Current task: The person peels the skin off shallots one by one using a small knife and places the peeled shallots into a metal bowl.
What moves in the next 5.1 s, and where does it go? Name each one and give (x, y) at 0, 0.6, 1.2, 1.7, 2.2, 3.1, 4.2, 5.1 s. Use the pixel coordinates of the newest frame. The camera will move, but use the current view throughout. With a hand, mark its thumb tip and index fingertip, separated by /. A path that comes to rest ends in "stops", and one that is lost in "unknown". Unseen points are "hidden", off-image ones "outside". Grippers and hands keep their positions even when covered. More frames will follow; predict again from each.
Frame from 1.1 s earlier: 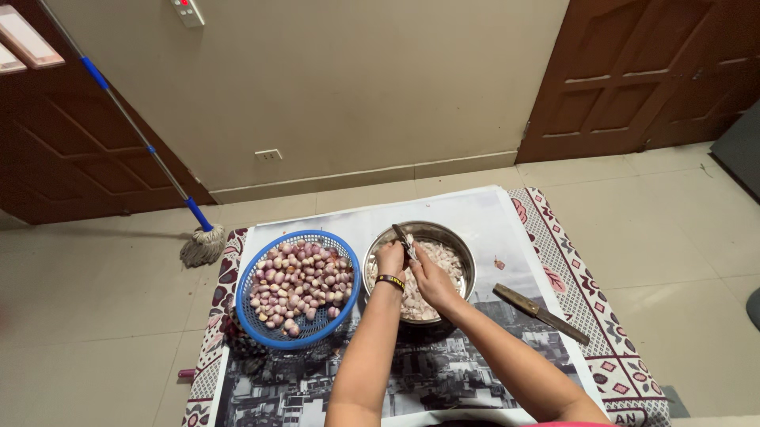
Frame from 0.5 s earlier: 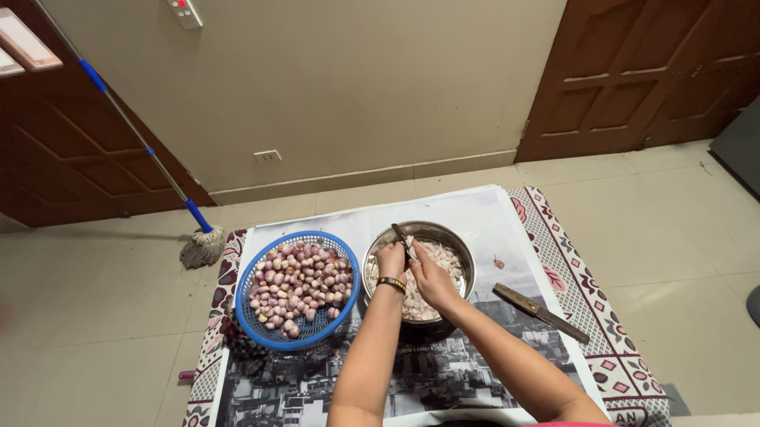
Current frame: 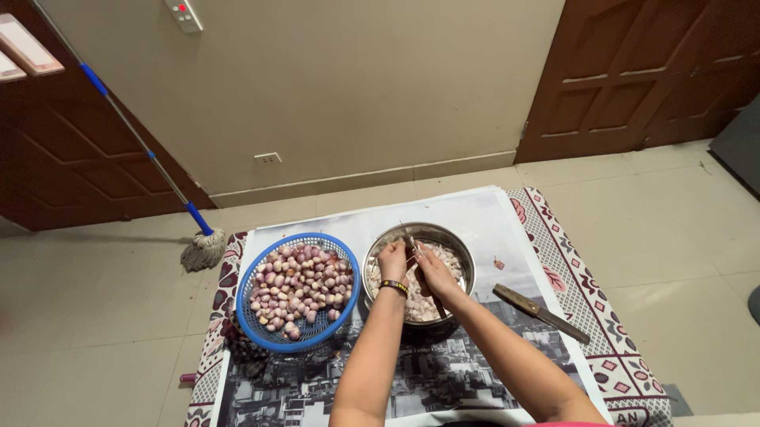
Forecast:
small dark knife: (416, 256) (415, 252) (412, 252) (413, 250) (413, 248) (412, 247) (429, 268) (429, 267)
left hand: (402, 237)/(407, 241) (405, 243)/(407, 245) (405, 241)/(407, 242) (406, 244)/(408, 246) (408, 245)/(411, 245) (406, 243)/(411, 241) (333, 311)/(330, 307) (327, 298)/(330, 298)
right hand: (420, 256)/(414, 243) (417, 257)/(415, 239) (414, 259)/(416, 239) (413, 255)/(417, 238) (414, 256)/(418, 242) (411, 257)/(417, 239) (429, 263)/(425, 266) (428, 265)/(421, 259)

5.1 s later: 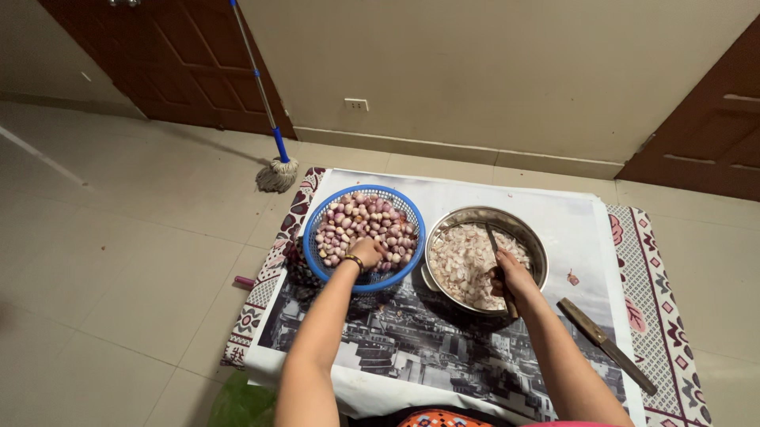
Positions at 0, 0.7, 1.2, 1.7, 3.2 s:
small dark knife: (498, 257) (496, 250) (521, 240) (509, 241) (489, 245)
whole purple shallot: (378, 249) (430, 239) (498, 249) (487, 253) (474, 243)
left hand: (385, 256)/(387, 257) (427, 237)/(432, 235) (494, 244)/(499, 246) (485, 236)/(492, 237) (478, 233)/(482, 234)
right hand: (498, 255)/(491, 247) (489, 253)/(492, 240) (506, 247)/(526, 220) (497, 251)/(508, 227) (486, 255)/(495, 238)

